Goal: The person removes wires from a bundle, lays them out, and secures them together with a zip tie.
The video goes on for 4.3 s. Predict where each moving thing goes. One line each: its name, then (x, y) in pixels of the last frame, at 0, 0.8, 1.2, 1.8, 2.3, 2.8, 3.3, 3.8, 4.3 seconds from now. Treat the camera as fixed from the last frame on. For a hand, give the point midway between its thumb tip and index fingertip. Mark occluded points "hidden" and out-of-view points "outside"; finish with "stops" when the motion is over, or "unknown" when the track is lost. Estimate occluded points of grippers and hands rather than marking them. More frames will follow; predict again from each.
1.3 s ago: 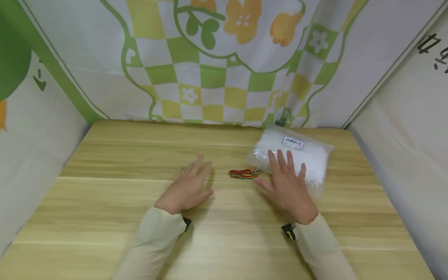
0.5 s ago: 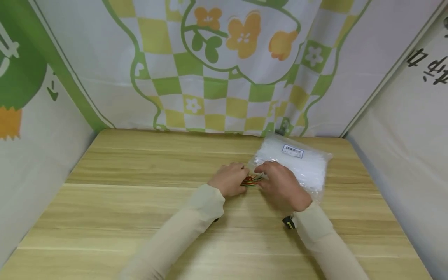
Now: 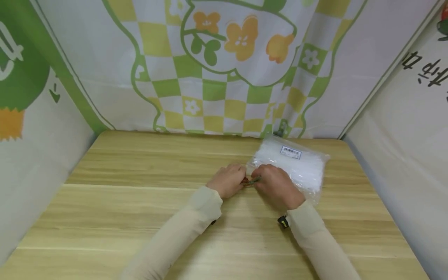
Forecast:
bundle of multicolored wires: (248, 182) (239, 179) (233, 180) (228, 185) (222, 187) (216, 187) (194, 186) stops
left hand: (237, 182) (225, 180) (221, 185) (215, 189) (210, 189) (207, 192) (187, 192) (184, 192) (185, 195)
right hand: (246, 181) (237, 178) (233, 181) (227, 185) (222, 188) (225, 187) (239, 180) (240, 180) (230, 189)

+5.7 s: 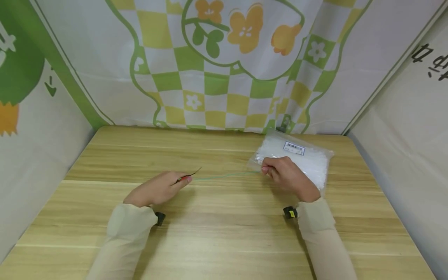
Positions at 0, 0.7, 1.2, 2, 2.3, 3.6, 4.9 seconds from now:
bundle of multicolored wires: (182, 178) (175, 177) (166, 179) (160, 168) (154, 168) (152, 171) (179, 176)
green wire: (225, 176) (224, 175) (221, 176) (218, 170) (215, 170) (213, 184) (215, 185)
left hand: (185, 183) (174, 182) (168, 185) (161, 170) (157, 169) (155, 177) (179, 182)
right hand: (257, 170) (261, 169) (266, 171) (265, 171) (263, 169) (255, 178) (245, 174)

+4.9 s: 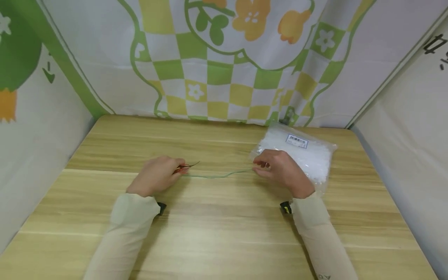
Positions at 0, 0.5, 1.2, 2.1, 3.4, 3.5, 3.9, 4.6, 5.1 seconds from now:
bundle of multicolored wires: (180, 168) (199, 177) (208, 180) (201, 175) (201, 177) (199, 176) (183, 170) (173, 166) (168, 167)
brown wire: hidden hidden (216, 175) (222, 174) (234, 169) (234, 169) (230, 166) (226, 166) (225, 167)
left hand: (180, 173) (194, 181) (202, 180) (195, 181) (201, 181) (199, 179) (190, 168) (179, 170) (176, 168)
right hand: (247, 167) (222, 175) (214, 181) (232, 174) (252, 166) (253, 166) (260, 163) (263, 164) (264, 165)

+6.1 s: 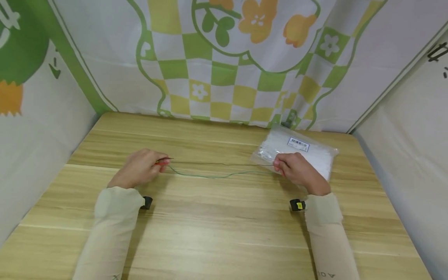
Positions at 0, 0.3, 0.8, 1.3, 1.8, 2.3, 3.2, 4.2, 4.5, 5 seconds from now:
bundle of multicolored wires: (161, 160) (160, 160) (160, 165) (158, 166) (156, 164) (173, 166) (209, 188) (209, 184) (206, 179) (203, 179)
brown wire: (223, 163) (221, 164) (219, 172) (218, 175) (220, 180) (220, 186) stops
black wire: hidden hidden hidden hidden hidden hidden (217, 184) (228, 179) (234, 173) (231, 174)
left hand: (159, 166) (157, 165) (161, 169) (159, 171) (159, 168) (171, 171) (202, 189) (206, 188) (206, 183) (207, 181)
right hand: (268, 166) (268, 166) (259, 168) (256, 171) (265, 167) (256, 168) (221, 186) (235, 177) (248, 170) (242, 174)

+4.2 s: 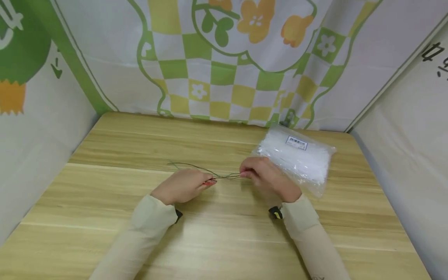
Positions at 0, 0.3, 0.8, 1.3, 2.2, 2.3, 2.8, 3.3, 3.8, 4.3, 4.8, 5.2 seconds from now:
bundle of multicolored wires: (209, 182) (206, 177) (203, 177) (202, 178) (173, 164) (170, 163) (191, 167) (203, 181) (187, 171) (172, 162) (174, 165) (169, 163)
black wire: (227, 177) (234, 171) (231, 172) (231, 171) (235, 160) (237, 160) (226, 174) (229, 175) (228, 167) (227, 162) (224, 162) (223, 162)
left hand: (206, 186) (206, 181) (207, 179) (200, 178) (175, 167) (173, 165) (191, 172) (207, 185) (192, 175) (177, 166) (169, 166) (164, 165)
right hand: (234, 175) (247, 168) (241, 172) (246, 169) (269, 161) (270, 160) (257, 165) (255, 166) (262, 163) stops

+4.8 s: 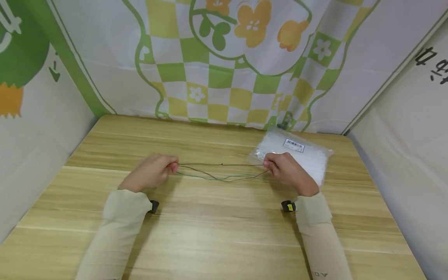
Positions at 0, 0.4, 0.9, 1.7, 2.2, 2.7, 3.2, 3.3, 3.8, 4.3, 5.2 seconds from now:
bundle of multicolored wires: (171, 167) (167, 166) (164, 166) (163, 168) (164, 171) (157, 164) (178, 169) (184, 170) (205, 185) (213, 190) (203, 183)
black wire: (222, 164) (221, 164) (220, 166) (219, 172) (220, 177) stops
left hand: (167, 168) (162, 168) (162, 168) (158, 171) (163, 173) (157, 168) (178, 172) (182, 174) (201, 184) (210, 191) (201, 183)
right hand: (258, 165) (258, 164) (258, 167) (255, 171) (256, 173) (261, 171) (247, 171) (243, 172) (221, 183) (217, 187) (230, 176)

